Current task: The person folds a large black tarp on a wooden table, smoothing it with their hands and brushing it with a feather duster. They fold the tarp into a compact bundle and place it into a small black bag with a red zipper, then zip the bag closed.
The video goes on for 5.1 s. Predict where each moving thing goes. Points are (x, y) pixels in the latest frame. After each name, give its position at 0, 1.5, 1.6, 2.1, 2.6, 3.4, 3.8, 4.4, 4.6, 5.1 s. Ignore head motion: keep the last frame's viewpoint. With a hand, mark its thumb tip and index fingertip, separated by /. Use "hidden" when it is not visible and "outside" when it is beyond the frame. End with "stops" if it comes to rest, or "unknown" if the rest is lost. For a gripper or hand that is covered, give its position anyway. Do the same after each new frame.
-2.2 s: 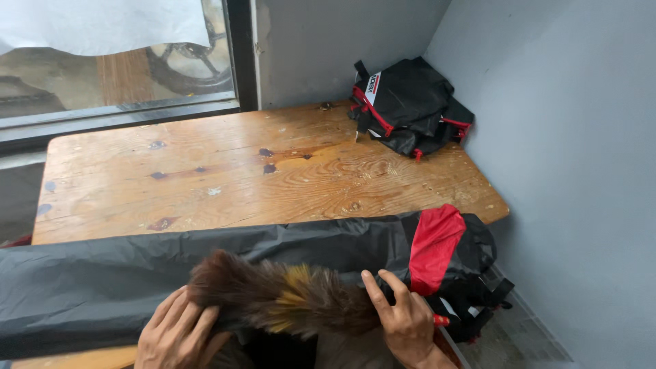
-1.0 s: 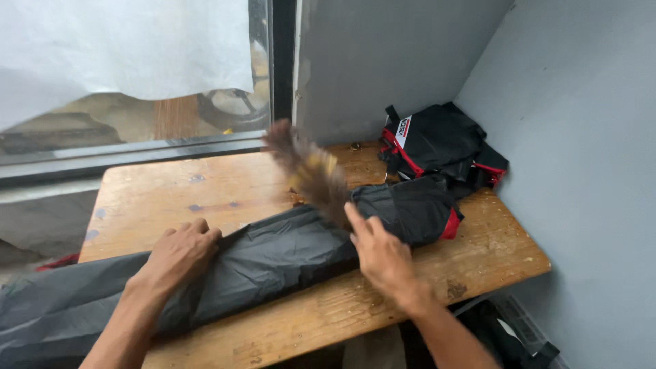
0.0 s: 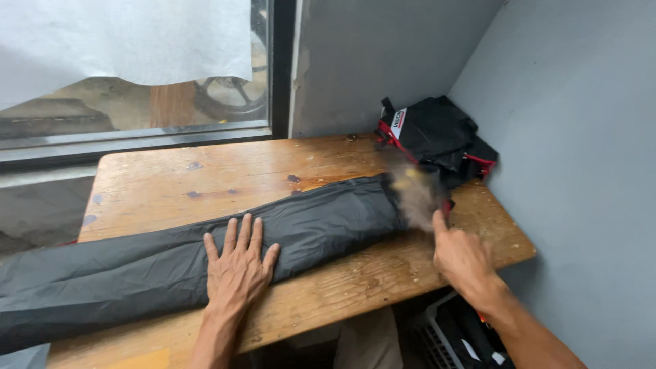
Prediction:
feather duster with red dotted handle: (420, 205) (401, 215) (341, 268) (372, 218) (264, 233) (265, 234) outside (329, 203) (323, 200) (324, 202)
left hand: (278, 253)/(259, 224) (279, 246)/(257, 216) (276, 250)/(259, 218) (278, 247)/(256, 217) (272, 244)/(244, 205) (275, 280)/(266, 259) outside (329, 241)/(321, 228) (327, 241)/(320, 227) (313, 238)/(313, 216)
right hand: (449, 254)/(440, 221) (435, 264)/(419, 230) (402, 311)/(373, 279) (408, 279)/(398, 243) (274, 293)/(272, 264) (307, 223)/(303, 205) (307, 223)/(304, 206) (355, 207)/(348, 195) (332, 235)/(344, 215) (338, 239)/(339, 205)

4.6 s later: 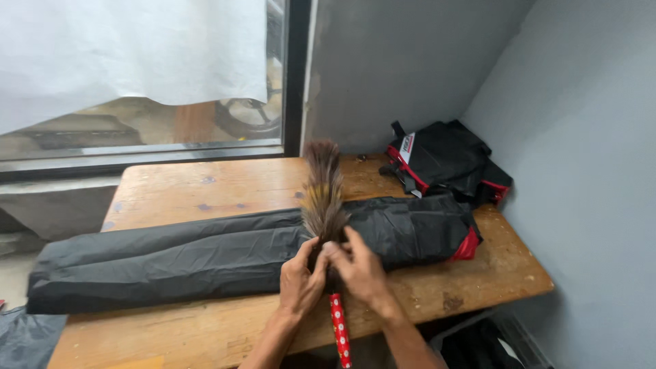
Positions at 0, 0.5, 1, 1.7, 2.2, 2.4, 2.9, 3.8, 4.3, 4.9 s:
black tarp with red panel: (261, 254) (261, 254) (257, 242) (255, 237) stops
feather duster with red dotted handle: (325, 217) (326, 220) (481, 174) (482, 195) stops
left hand: (327, 259)/(321, 244) (312, 254)/(315, 233) (279, 231)/(274, 226) (276, 223)/(270, 221) (267, 226)/(271, 214) (353, 253)/(343, 224) (191, 248)/(181, 229) (145, 247)/(137, 225) (141, 243)/(132, 226) (360, 255)/(349, 226)
right hand: (331, 252)/(346, 233) (339, 258)/(342, 223) (499, 190)/(493, 171) (343, 216)/(344, 209) (327, 218)/(332, 199) (332, 219)/(332, 199) (328, 220)/(332, 203) (164, 287)/(189, 249) (339, 222)/(351, 202) (349, 224)/(353, 201)

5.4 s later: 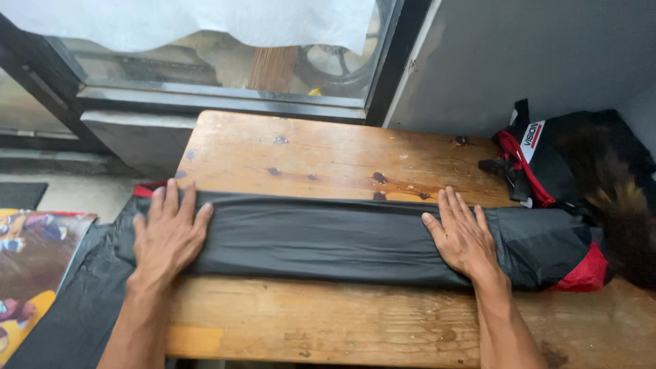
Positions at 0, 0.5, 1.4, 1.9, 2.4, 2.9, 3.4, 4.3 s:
black tarp with red panel: (333, 240) (333, 240) (333, 240) (333, 240) (333, 240) (356, 277) (360, 270) (273, 256)
left hand: (210, 212)/(195, 192) (209, 208)/(194, 185) (195, 219)/(185, 193) (420, 286)/(423, 245) (423, 288)/(421, 255) (467, 269)/(440, 236) (466, 257)/(476, 223) (398, 221)/(404, 205)
right hand: (426, 221)/(443, 200) (326, 234)/(347, 198) (444, 258)/(466, 230) (442, 263)/(466, 236) (550, 295)/(604, 292) (558, 303)/(611, 310) (553, 291)/(564, 292) (448, 278)/(436, 248)

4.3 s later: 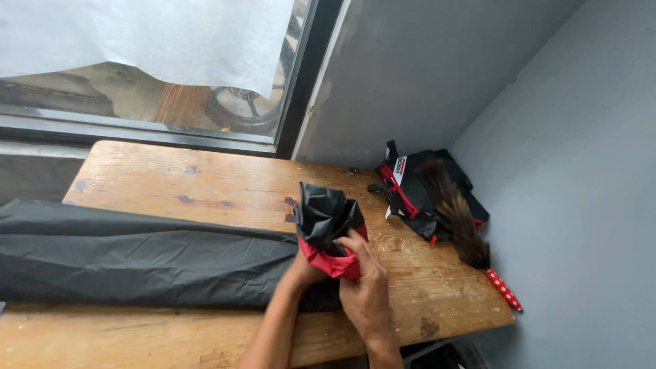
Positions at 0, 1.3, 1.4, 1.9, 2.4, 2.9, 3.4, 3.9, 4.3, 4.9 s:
black tarp with red panel: (195, 264) (245, 241) (251, 243) (264, 256) (272, 265) (274, 264) (278, 270) (278, 269) (280, 266) (270, 268)
left hand: (307, 238)/(312, 225) (310, 282)/(280, 248) (306, 296)/(285, 280) (305, 313)/(296, 313) (294, 311)/(288, 310) (292, 313)/(285, 316) (297, 307)/(291, 327) (291, 328)/(281, 309) outside/(255, 344) (229, 347)/(211, 309)
right hand: (347, 271)/(336, 247) (317, 306)/(342, 284) (304, 343)/(333, 309) (288, 263)/(281, 239) (314, 354)/(298, 313) outside/(352, 313) outside outside (327, 355)/(327, 307) (293, 322)/(333, 271)

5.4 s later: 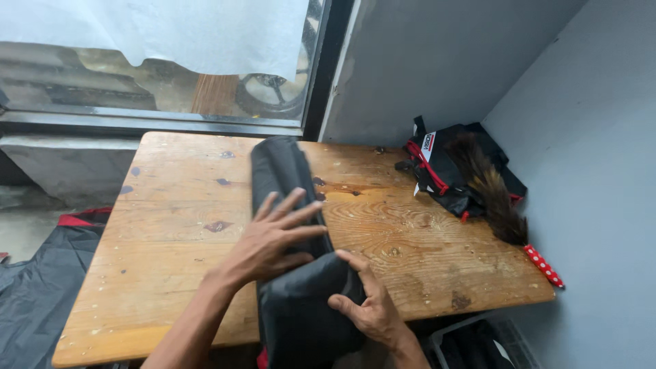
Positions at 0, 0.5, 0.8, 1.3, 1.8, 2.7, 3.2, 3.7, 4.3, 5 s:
black tarp with red panel: (297, 256) (251, 266) (255, 279) (268, 274) (270, 270) (252, 258) (225, 247) (269, 288) stops
left hand: (310, 266)/(328, 235) (304, 242)/(295, 246) (296, 237)/(287, 249) (306, 260)/(290, 229) (269, 261)/(270, 231) (306, 284)/(301, 247) (247, 250)/(229, 214) (272, 258)/(260, 265) (316, 285)/(295, 252) (297, 276)/(289, 243)
right hand: (333, 303)/(341, 259) (340, 267)/(337, 241) (320, 305)/(322, 257) (343, 297)/(326, 267) (297, 304)/(320, 260) (293, 318)/(311, 262) (270, 297)/(290, 255) (306, 262)/(306, 241) (309, 246)/(315, 233) (314, 252)/(317, 232)

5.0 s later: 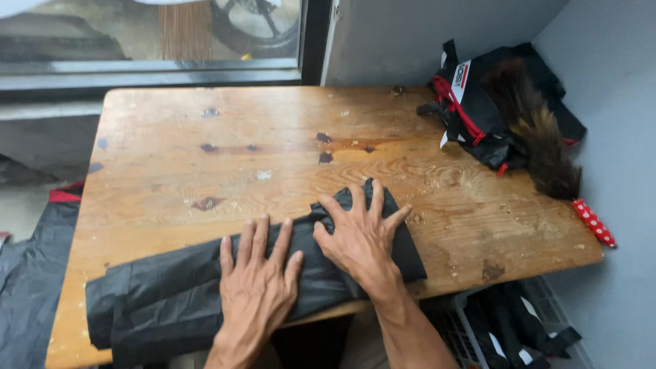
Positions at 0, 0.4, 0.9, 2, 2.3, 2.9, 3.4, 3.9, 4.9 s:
black tarp with red panel: (261, 282) (261, 282) (261, 282) (260, 280) (320, 209) (359, 225) (319, 269) (333, 247) (351, 239)
left hand: (301, 263)/(289, 225) (150, 278)/(135, 245) (203, 354)/(189, 356) (250, 336)/(189, 357) (349, 328)/(306, 295) (342, 264)/(319, 227) (302, 266)/(285, 231) (331, 313)/(312, 266) (349, 260)/(327, 225)
right hand: (319, 233)/(322, 207) (318, 235)/(321, 208) (310, 231)/(324, 189) (312, 268)/(321, 241) (333, 253)/(337, 256) (397, 293)/(377, 265) (369, 329)/(371, 302) (367, 324)/(405, 264) (382, 244)/(399, 232)

